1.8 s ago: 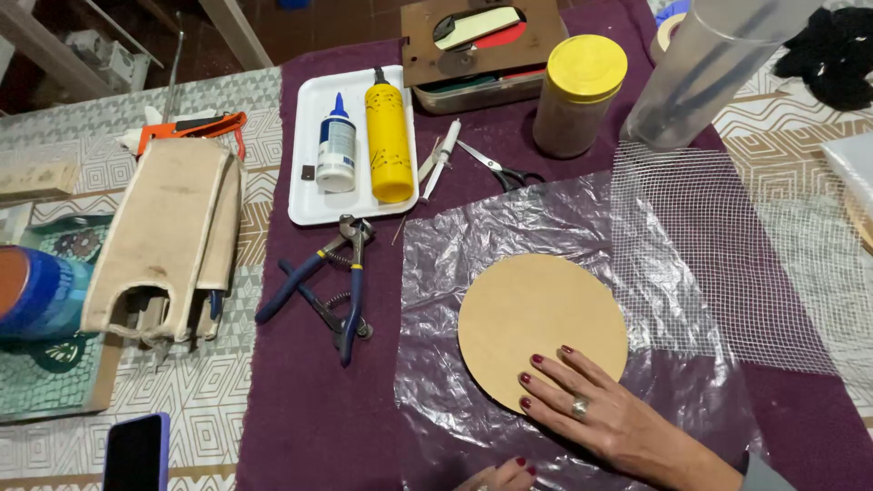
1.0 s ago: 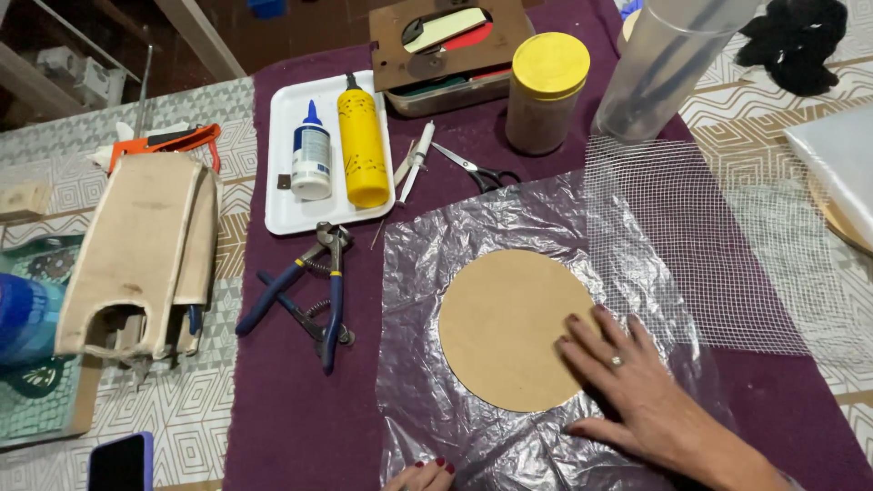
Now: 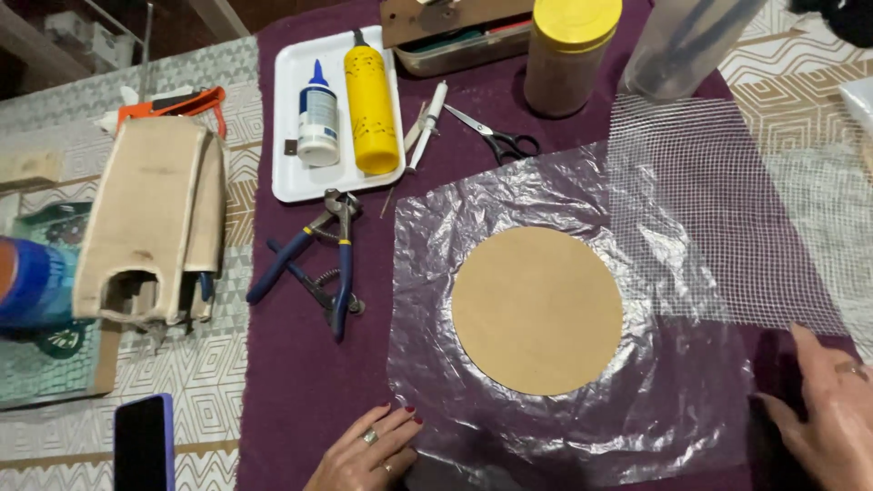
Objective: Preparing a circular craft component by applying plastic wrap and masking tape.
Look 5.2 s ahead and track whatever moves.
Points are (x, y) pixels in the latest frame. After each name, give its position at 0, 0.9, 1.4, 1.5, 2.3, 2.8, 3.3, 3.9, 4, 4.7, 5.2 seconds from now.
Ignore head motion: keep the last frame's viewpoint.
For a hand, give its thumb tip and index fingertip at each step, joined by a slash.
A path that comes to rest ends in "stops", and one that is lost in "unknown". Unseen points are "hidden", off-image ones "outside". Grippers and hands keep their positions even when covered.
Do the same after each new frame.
clear plastic sheet: (562, 325) (575, 320) (575, 316) (574, 316) (572, 319) (561, 319) (556, 322) (573, 309) (576, 307) (579, 299) (580, 299)
left hand: (413, 460)/(412, 453) (445, 272)/(419, 256) (436, 268)/(400, 237) (442, 272)/(397, 234) (430, 258)/(427, 259) (423, 275)/(412, 261) (434, 457)/(424, 412) (550, 345)/(550, 347) (553, 344)/(553, 346) (583, 334)/(583, 342) (557, 375)/(565, 373)
right hand: (772, 403)/(798, 332) (550, 424)/(539, 322) (545, 417)/(540, 320) (546, 416)/(539, 320) (541, 415)/(538, 323) (533, 401)/(534, 320) (529, 404)/(531, 323) (539, 409)/(554, 309) (540, 420)/(563, 304) (565, 391)/(614, 264) (587, 333)/(599, 350)

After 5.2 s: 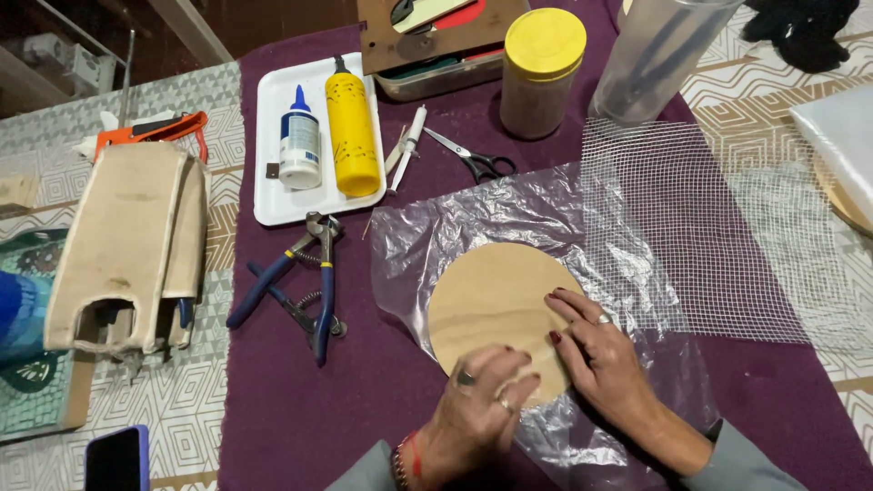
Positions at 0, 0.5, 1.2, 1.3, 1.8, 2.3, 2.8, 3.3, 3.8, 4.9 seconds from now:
clear plastic sheet: (543, 308) (542, 309) (536, 310) (534, 308) (538, 309) (541, 309) (524, 296) stops
left hand: (526, 384)/(533, 382) (516, 413)/(535, 367) (509, 387)/(534, 349) (505, 387)/(531, 348) (510, 390)/(532, 349) (508, 390)/(534, 350) (507, 391)/(533, 352) (493, 381)/(524, 344) (496, 386)/(525, 344) (512, 374)/(540, 349)
right hand: (554, 342)/(566, 357) (555, 332)/(553, 311) (568, 357)/(555, 325) (556, 409)/(545, 375) (549, 489)/(549, 449) (578, 465)/(565, 448) (547, 356)/(548, 354) (534, 339)/(549, 341) (562, 351)/(554, 340) (540, 468)/(517, 436)

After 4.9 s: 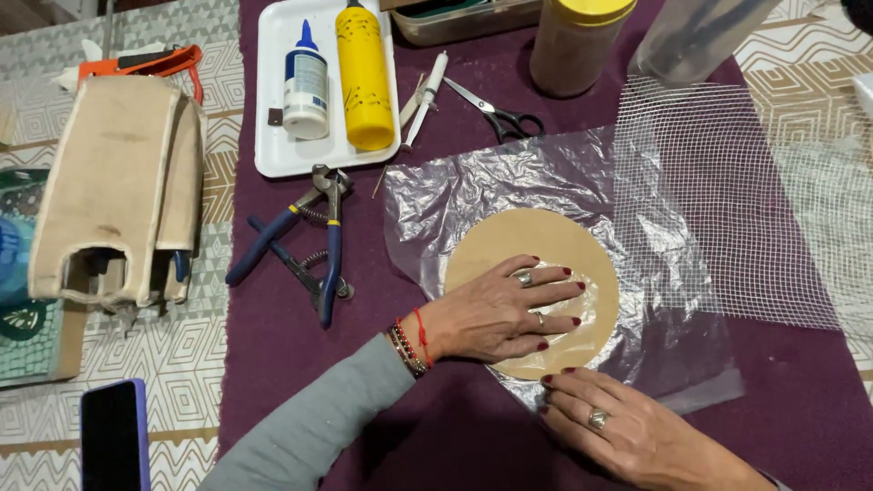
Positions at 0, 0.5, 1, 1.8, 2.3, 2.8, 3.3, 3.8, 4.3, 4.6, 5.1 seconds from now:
clear plastic sheet: (557, 266) (561, 265) (564, 264) (564, 261) (571, 263) (566, 263) (572, 260) (572, 262) (573, 264) (588, 269) (564, 293)
left hand: (543, 346)/(575, 322) (543, 346)/(580, 321) (540, 353)/(586, 309) (555, 343)/(586, 283) (554, 338)/(582, 254) (571, 317)/(589, 309) (559, 418)/(594, 357) (559, 368)/(593, 347) (561, 369)/(594, 317) (535, 355)/(539, 251) (460, 309)/(477, 277)
right hand: (566, 441)/(544, 408) (583, 370)/(586, 364) (578, 327)/(585, 325) (573, 309)/(583, 306) (570, 312)/(581, 309) (569, 312)/(578, 298) (575, 303)/(592, 295) (611, 299)/(616, 292) (634, 374)/(652, 294) (662, 427)/(672, 365) (663, 428)/(633, 405)

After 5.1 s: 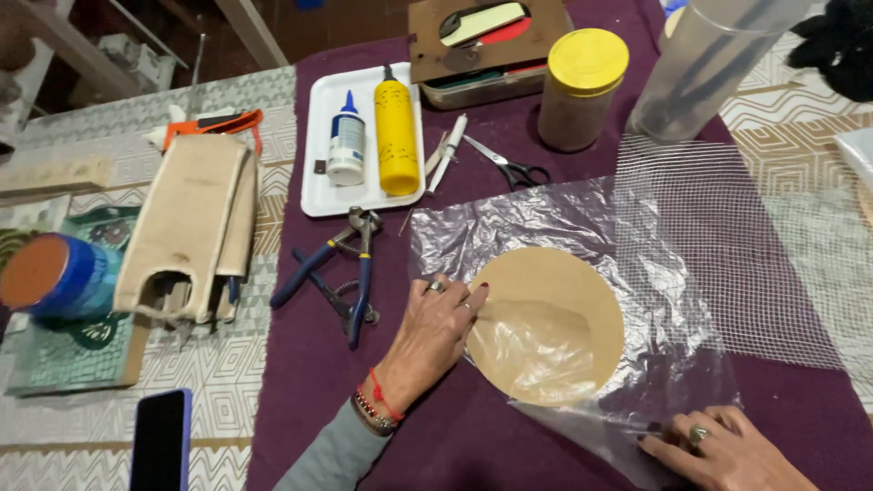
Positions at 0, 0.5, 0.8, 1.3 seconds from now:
clear plastic sheet: (573, 314) (543, 336) stops
left hand: (473, 320)/(489, 292) (385, 379)/(388, 385) (416, 383)/(389, 348) (440, 424)/(390, 367)
right hand: (681, 462)/(649, 437) (701, 428)/(697, 416) (547, 200)/(552, 194) (544, 175)/(562, 169)

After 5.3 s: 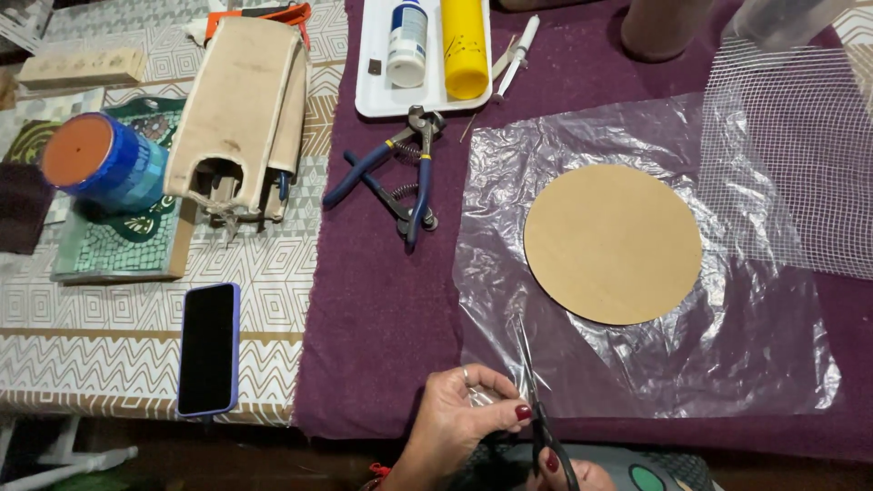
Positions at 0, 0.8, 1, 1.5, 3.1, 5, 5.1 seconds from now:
black-handled scissors: (533, 389) (532, 376) (530, 372) (530, 362) (521, 339) (507, 284) (510, 288)
left hand: (520, 412)/(514, 401) (521, 422)/(519, 410) (520, 423)/(516, 409) (525, 430)/(517, 414) (527, 459)/(530, 446) (450, 445)/(484, 406) (453, 302)/(458, 274)
right hand: (547, 457)/outside (541, 429)/(535, 473) (544, 423)/(537, 474) (539, 413)/(535, 458) (542, 381)/(530, 426) (523, 324)/(516, 365) (523, 327)/(517, 348)

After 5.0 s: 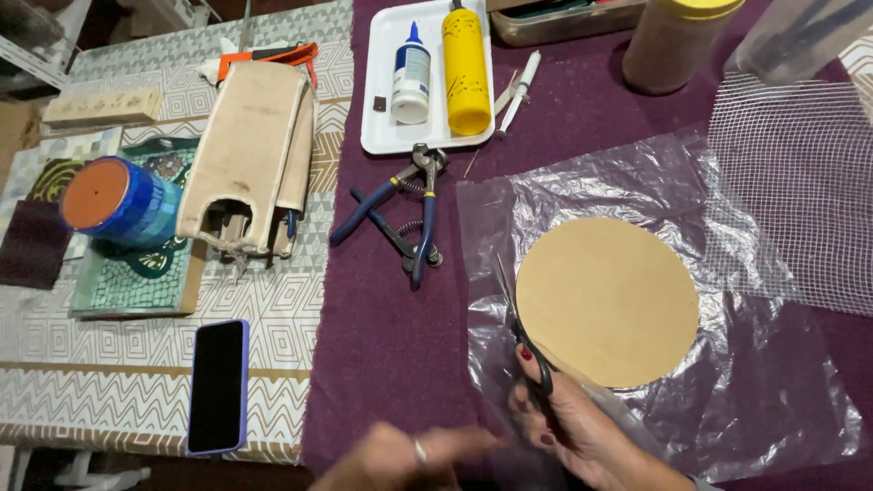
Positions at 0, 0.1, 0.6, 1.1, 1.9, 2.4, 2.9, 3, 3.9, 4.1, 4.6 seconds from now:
black-handled scissors: (513, 311) (516, 315) (516, 314) (516, 310) (516, 302) (515, 293) (510, 282) (511, 280) (503, 253) stops
left hand: (453, 481)/(487, 441) (457, 334)/(461, 306) (502, 312)/(498, 294) (502, 313)/(494, 291) (501, 320)/(497, 293) (498, 325)/(494, 295) (499, 326)/(492, 296) (500, 326)/(493, 295) (501, 335)/(494, 300) (503, 335)/(495, 300) (511, 339)/(504, 308)
right hand: (529, 353)/(523, 393) (529, 355)/(523, 376) (532, 354)/(518, 366) (533, 351)/(520, 361) (532, 338)/(522, 355) (532, 323)/(530, 367) (527, 310)/(525, 344) (527, 307)/(533, 352) (519, 280)/(527, 322) (520, 271)/(525, 315) (521, 274)/(522, 307)

